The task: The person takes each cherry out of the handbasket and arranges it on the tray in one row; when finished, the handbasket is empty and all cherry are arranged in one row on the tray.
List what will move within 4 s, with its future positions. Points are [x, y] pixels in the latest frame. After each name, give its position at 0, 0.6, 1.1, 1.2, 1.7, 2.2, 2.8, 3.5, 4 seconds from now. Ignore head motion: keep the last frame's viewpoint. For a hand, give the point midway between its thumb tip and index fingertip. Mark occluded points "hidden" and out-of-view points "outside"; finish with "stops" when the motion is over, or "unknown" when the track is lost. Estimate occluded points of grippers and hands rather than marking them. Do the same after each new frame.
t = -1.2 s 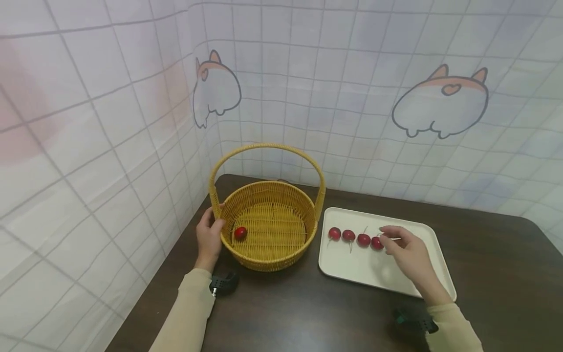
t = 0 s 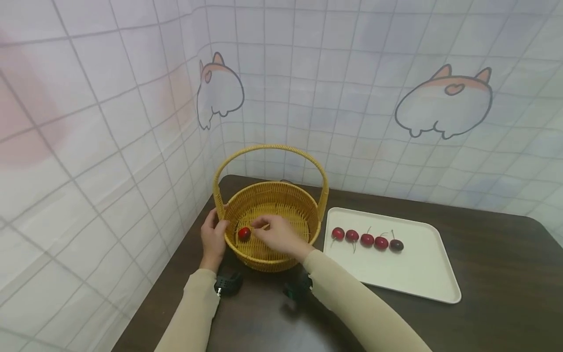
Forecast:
bright red cherry: [245, 234] [245, 234] [245, 240] [245, 240] [247, 240] [280, 239] [357, 245] [416, 246] [415, 247]
right hand: [253, 226] [248, 229] [245, 240] [244, 241] [246, 241] [277, 239] [352, 244] [409, 244] [409, 245]

